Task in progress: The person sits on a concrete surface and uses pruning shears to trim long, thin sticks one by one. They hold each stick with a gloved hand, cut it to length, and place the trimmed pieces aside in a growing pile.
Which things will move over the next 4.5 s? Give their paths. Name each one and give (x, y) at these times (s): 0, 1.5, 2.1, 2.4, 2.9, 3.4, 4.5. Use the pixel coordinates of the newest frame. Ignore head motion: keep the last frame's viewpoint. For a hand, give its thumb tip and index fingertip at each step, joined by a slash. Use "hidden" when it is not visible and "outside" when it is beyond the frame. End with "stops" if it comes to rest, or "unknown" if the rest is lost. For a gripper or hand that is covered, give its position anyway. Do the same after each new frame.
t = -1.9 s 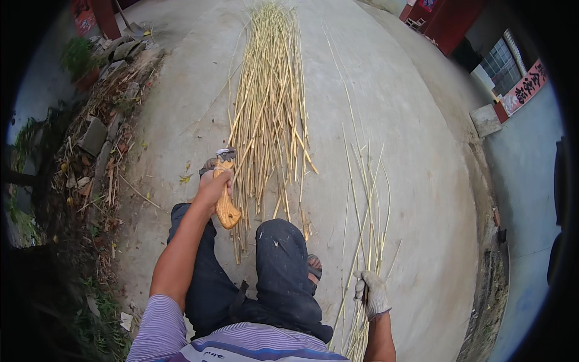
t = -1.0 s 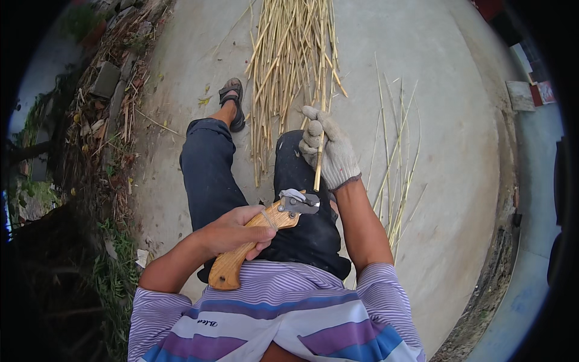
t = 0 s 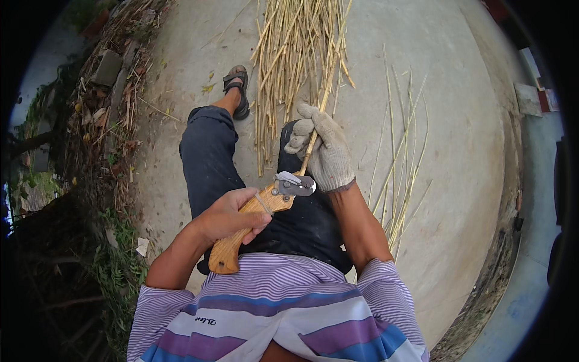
wooden-handled cutting tool: (255, 215) (276, 180) (319, 154) (310, 93) (337, 140) (287, 82) (333, 110)
long thin bamboo stick: (327, 91) (334, 119) (355, 104) (337, 97) (363, 142) (327, 122) (357, 118)
left hand: (272, 217)/(266, 212) (296, 177)/(285, 173) (341, 148)/(333, 145) (326, 79)/(321, 83) (356, 130)/(347, 133) (302, 68)/(300, 73) (352, 98)/(343, 103)
right hand: (322, 114)/(302, 110) (349, 78)/(333, 84) (338, 167)/(335, 161) (343, 235)/(336, 233) (367, 192)/(360, 189) (357, 272)/(351, 266) (367, 254)/(362, 248)

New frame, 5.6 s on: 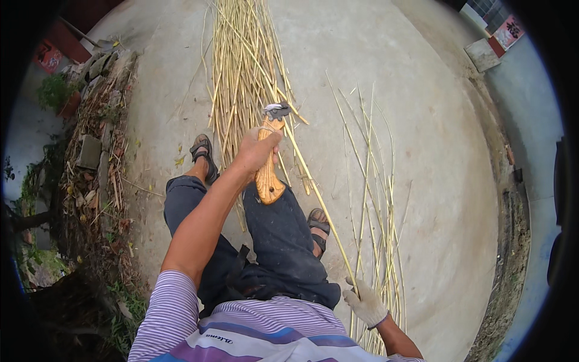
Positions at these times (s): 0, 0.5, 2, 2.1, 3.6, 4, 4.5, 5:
wooden-handled cutting tool: (269, 152) (248, 142) (151, 105) (150, 106) (220, 154) (207, 145) (213, 154) (219, 160)
long thin bamboo stick: (299, 156) (279, 155) (241, 198) (241, 197) hidden hidden hidden hidden
long thin bamboo stick: hidden hidden hidden hidden hidden (284, 79) (298, 105) (305, 92)
left hand: (282, 133)/(277, 139) (254, 122)/(252, 132) (155, 87)/(156, 90) (153, 87)/(154, 89) (227, 140)/(224, 146) (214, 142)/(210, 149) (222, 148)/(218, 152) (225, 146)/(222, 149)
right hand: (348, 292)/(349, 283) (329, 255)/(326, 253) (340, 299)/(336, 297) (341, 299)/(338, 298) (306, 168)/(312, 166) (291, 130)/(298, 127) (319, 175)/(313, 174) (320, 128)/(314, 136)

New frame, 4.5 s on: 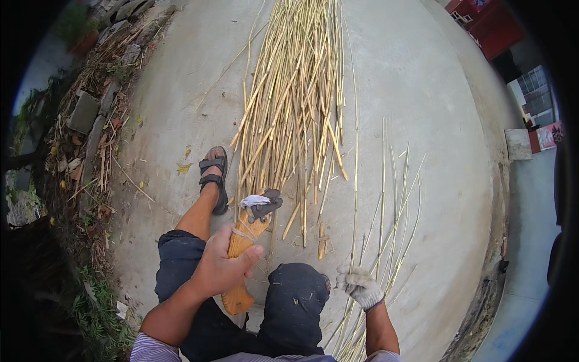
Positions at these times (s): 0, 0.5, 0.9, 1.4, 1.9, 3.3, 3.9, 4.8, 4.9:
wooden-handled cutting tool: (244, 246) (245, 233) (250, 312) outside outside outside outside outside outside
long thin bamboo stick: (356, 172) (387, 188) (418, 222) (339, 255) (311, 256) (286, 245) (288, 244) (262, 264) (261, 262)
left hand: (262, 248)/(250, 238) (259, 222)/(251, 217) (270, 308)/(260, 299) outside outside outside outside outside outside
right hand: (350, 268)/(342, 260) (383, 240)/(370, 241) (403, 282)/(383, 280) (344, 242)/(325, 239) (323, 222)/(305, 220) (281, 220)/(281, 217) (286, 228)/(282, 225) (248, 233)/(251, 238) (247, 230)/(249, 230)

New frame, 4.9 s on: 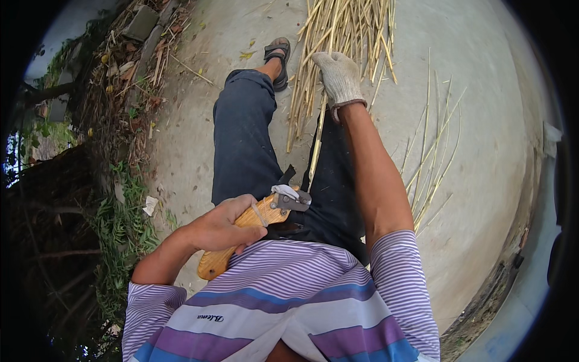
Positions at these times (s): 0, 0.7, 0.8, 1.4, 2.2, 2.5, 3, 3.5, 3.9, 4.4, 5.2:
wooden-handled cutting tool: (252, 224) (251, 219) (248, 200) (269, 169) (319, 160) (311, 104) (361, 124) (327, 54) (386, 111) (338, 24) (354, 54)
long thin bamboo stick: (325, 95) (319, 95) (313, 98) (322, 100) (360, 94) (341, 101) (390, 109) (372, 104) (409, 118) (366, 95) (378, 97)
left hand: (265, 231)/(258, 222) (267, 222)/(259, 214) (266, 206)/(259, 197) (293, 164)/(287, 160) (342, 155)/(332, 151) (330, 88)/(325, 92) (379, 110)/(373, 113) (345, 38)/(341, 42) (406, 100)/(397, 101) (356, 19)/(353, 22) (368, 41)/(365, 45)
right hand: (320, 55)/(318, 66) (313, 60)/(313, 69) (307, 68)/(310, 71) (312, 86)/(306, 83) (353, 162)/(353, 160) (347, 193)/(350, 195) (394, 189)/(384, 197) (370, 269)/(365, 262) (393, 210)/(388, 201) (374, 267)/(367, 261) (380, 241)/(376, 237)

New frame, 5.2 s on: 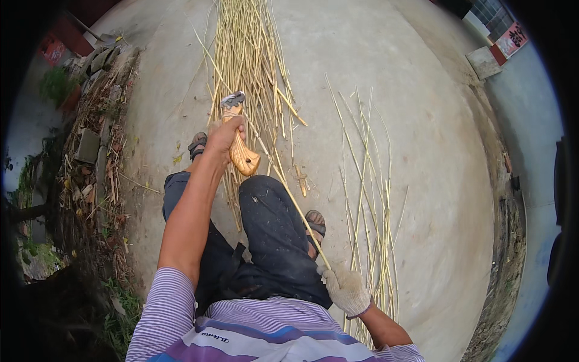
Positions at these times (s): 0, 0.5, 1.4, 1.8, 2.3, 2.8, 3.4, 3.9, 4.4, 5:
wooden-handled cutting tool: (236, 134) (282, 159) (285, 166) (273, 159) (135, 103) (91, 107) (204, 156) (204, 153) (198, 149) (193, 148)
long thin bamboo stick: (270, 158) (303, 148) (304, 145) (297, 150) (249, 197) (354, 190) (369, 212) hidden hidden hidden
left hand: (242, 118)/(241, 122) (293, 143)/(288, 146) (297, 148)/(290, 152) (280, 139)/(275, 144) (138, 85)/(139, 87) (90, 93)/(92, 94) (214, 136)/(209, 145) (212, 134)/(210, 140) (206, 137)/(206, 144) (196, 142)/(199, 148)
right hand: (328, 272)/(326, 270) (333, 238)/(329, 235) (323, 202)/(322, 196) (322, 219)/(318, 220) (357, 305)/(357, 306) (391, 300)/(393, 299) (373, 314)/(375, 314) (366, 257)/(367, 258) (287, 156)/(290, 157) (277, 119)/(277, 124)

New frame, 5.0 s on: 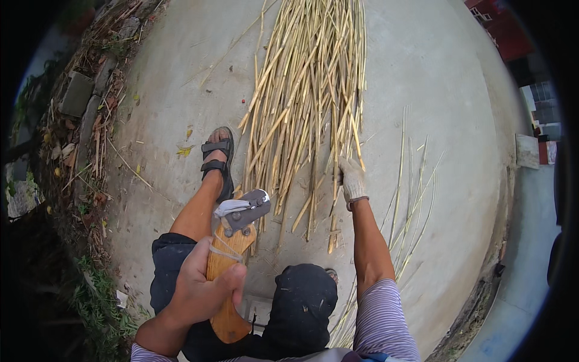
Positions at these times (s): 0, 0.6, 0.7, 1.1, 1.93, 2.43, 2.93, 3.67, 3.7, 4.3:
wooden-handled cutting tool: (231, 261) (246, 258) (252, 253) (251, 243) outside outside outside outside outside outside
long thin bamboo stick: (358, 100) (375, 116) (384, 104) (447, 196) (432, 313) (411, 321) (397, 320) (368, 339) (372, 340) (397, 310)
left hand: (242, 265)/(238, 250) (263, 244)/(257, 237) (267, 237)/(260, 232) (266, 228)/(258, 229) outside/(282, 357) outside outside outside outside outside/(316, 358)
right hand: (340, 159)/(336, 164) (373, 172)/(362, 169) (383, 154)/(372, 154) (415, 308)/(408, 302) (422, 325)/(404, 314) (465, 304)/(456, 282) (430, 312)/(425, 284) (422, 319)/(400, 323) (424, 321)/(402, 324) (323, 360)/(320, 352)

